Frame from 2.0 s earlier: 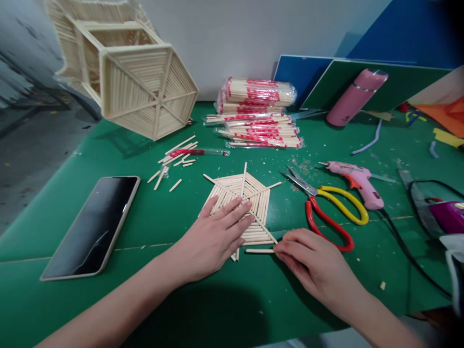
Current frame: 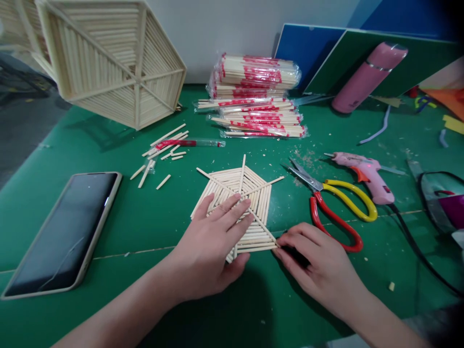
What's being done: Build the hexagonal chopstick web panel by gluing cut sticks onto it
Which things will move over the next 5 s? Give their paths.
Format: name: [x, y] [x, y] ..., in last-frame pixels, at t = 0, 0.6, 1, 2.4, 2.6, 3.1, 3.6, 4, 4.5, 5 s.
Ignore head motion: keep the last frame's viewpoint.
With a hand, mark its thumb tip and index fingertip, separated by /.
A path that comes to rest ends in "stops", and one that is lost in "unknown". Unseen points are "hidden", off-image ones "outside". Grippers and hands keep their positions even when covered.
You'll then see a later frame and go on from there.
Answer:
short cut wooden stick: [257, 248] [256, 248] [256, 249] [253, 251] [253, 250] [253, 251] [262, 247] [245, 221] [238, 201] [234, 200]
pink hot glue gun: [365, 170] [365, 170] [365, 170] [365, 170] [365, 170] [365, 170] [365, 170] [365, 170] [386, 161] [346, 214]
left hand: [246, 252]/[256, 221] [244, 251]/[255, 221] [245, 256]/[256, 221] [235, 242]/[256, 221] [235, 242]/[256, 221] [234, 242]/[251, 227] [246, 250]/[249, 250] [235, 230]/[240, 231] [225, 220]/[227, 223] [218, 219]/[231, 203]
right hand: [282, 250]/[276, 247] [281, 249]/[276, 247] [281, 249]/[276, 248] [271, 248]/[272, 254] [272, 248]/[272, 255] [271, 248]/[270, 253] [287, 244]/[281, 243] [377, 198]/[386, 185] [390, 183]/[388, 183] [351, 238]/[340, 224]

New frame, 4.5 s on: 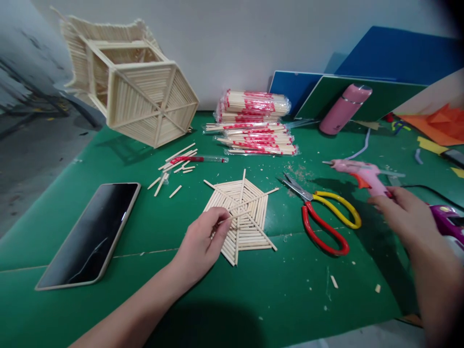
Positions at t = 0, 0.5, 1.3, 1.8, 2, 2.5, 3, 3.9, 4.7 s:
short cut wooden stick: [240, 207] [236, 206] [236, 219] stops
pink hot glue gun: [365, 175] [329, 217] [305, 252] [302, 253] [303, 251] [301, 254] stops
left hand: [229, 222]/[231, 225] [223, 221]/[234, 208] [236, 240]/[243, 234] stops
right hand: [370, 193]/[370, 194] [334, 239]/[327, 228] [311, 290]/[296, 258] [308, 288]/[293, 258] [308, 286]/[293, 258] [306, 283]/[291, 261] [308, 284]/[293, 260] [308, 283]/[295, 265] [306, 286]/[295, 260]

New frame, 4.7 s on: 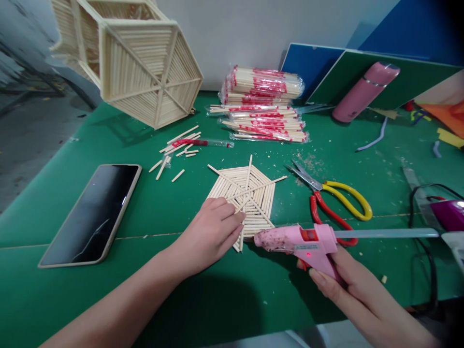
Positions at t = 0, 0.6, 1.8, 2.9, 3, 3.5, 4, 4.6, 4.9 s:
pink hot glue gun: [310, 244] [310, 243] [317, 244] [325, 245] [325, 245] [333, 245] [324, 244] [328, 244] [335, 246]
right hand: [313, 275]/[302, 249] [312, 273]/[300, 248] [320, 277]/[308, 253] [329, 275]/[318, 262] [329, 276]/[316, 259] [334, 275]/[325, 263] [326, 273]/[318, 263] [331, 274]/[322, 264] [334, 275]/[325, 261]

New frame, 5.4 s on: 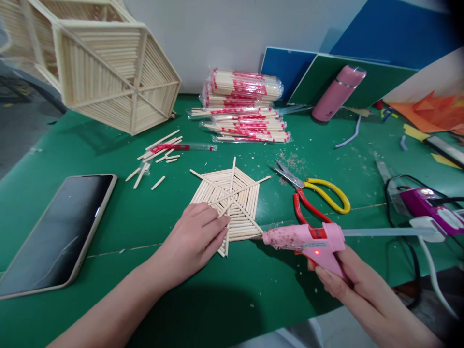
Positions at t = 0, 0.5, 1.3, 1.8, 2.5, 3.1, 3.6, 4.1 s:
pink hot glue gun: [318, 243] [324, 243] [319, 242] [326, 242] [326, 241] [332, 243] [334, 248] [332, 255]
right hand: [320, 274]/[317, 270] [325, 273]/[315, 258] [323, 271]/[316, 265] [329, 272]/[325, 270] [328, 271]/[326, 270] [334, 272]/[326, 261] [338, 283]/[329, 262] [335, 290]/[323, 266]

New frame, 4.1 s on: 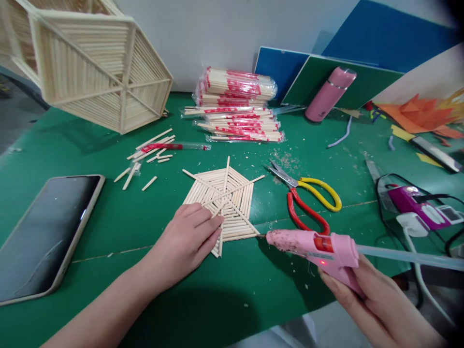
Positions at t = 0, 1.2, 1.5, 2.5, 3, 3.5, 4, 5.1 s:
short cut wooden stick: [220, 209] hidden hidden [234, 228] [231, 238] [230, 240] [235, 238] [242, 237]
pink hot glue gun: [324, 252] [353, 171] [336, 169] [332, 172] stops
left hand: [219, 230]/[227, 223] [215, 229]/[227, 222] [206, 226]/[226, 214] [216, 224]/[229, 215] [217, 230]/[227, 232] [214, 237]/[228, 240] [226, 238]/[232, 244] [228, 236]/[227, 245]
right hand: [327, 287]/[316, 264] [350, 183]/[342, 183] [342, 176]/[341, 175] [253, 227]/[249, 232] [247, 237]/[242, 241] [246, 239]/[241, 243] [249, 237]/[242, 241] [264, 232]/[262, 239]

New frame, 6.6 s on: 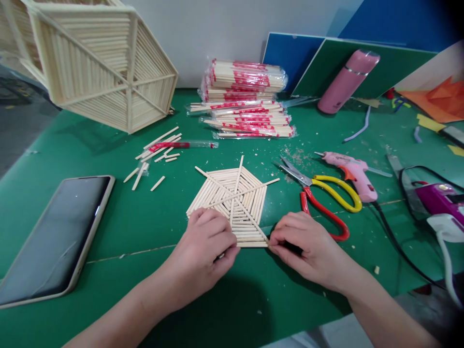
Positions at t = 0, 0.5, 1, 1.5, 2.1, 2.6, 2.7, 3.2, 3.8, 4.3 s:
left hand: [238, 243]/[234, 253] [237, 242]/[234, 254] [236, 244]/[233, 257] [235, 251]/[235, 251] [238, 247]/[239, 250] [240, 249]/[248, 235] [242, 251]/[255, 226] [250, 251]/[267, 225] [251, 244]/[265, 225] [252, 246]/[264, 226]
right hand: [274, 247]/[276, 253] [274, 250]/[277, 254] [274, 247]/[275, 252] [273, 248]/[273, 255] [277, 249]/[276, 246] [279, 249]/[273, 249] [279, 249]/[273, 249] [276, 243]/[270, 246] stops

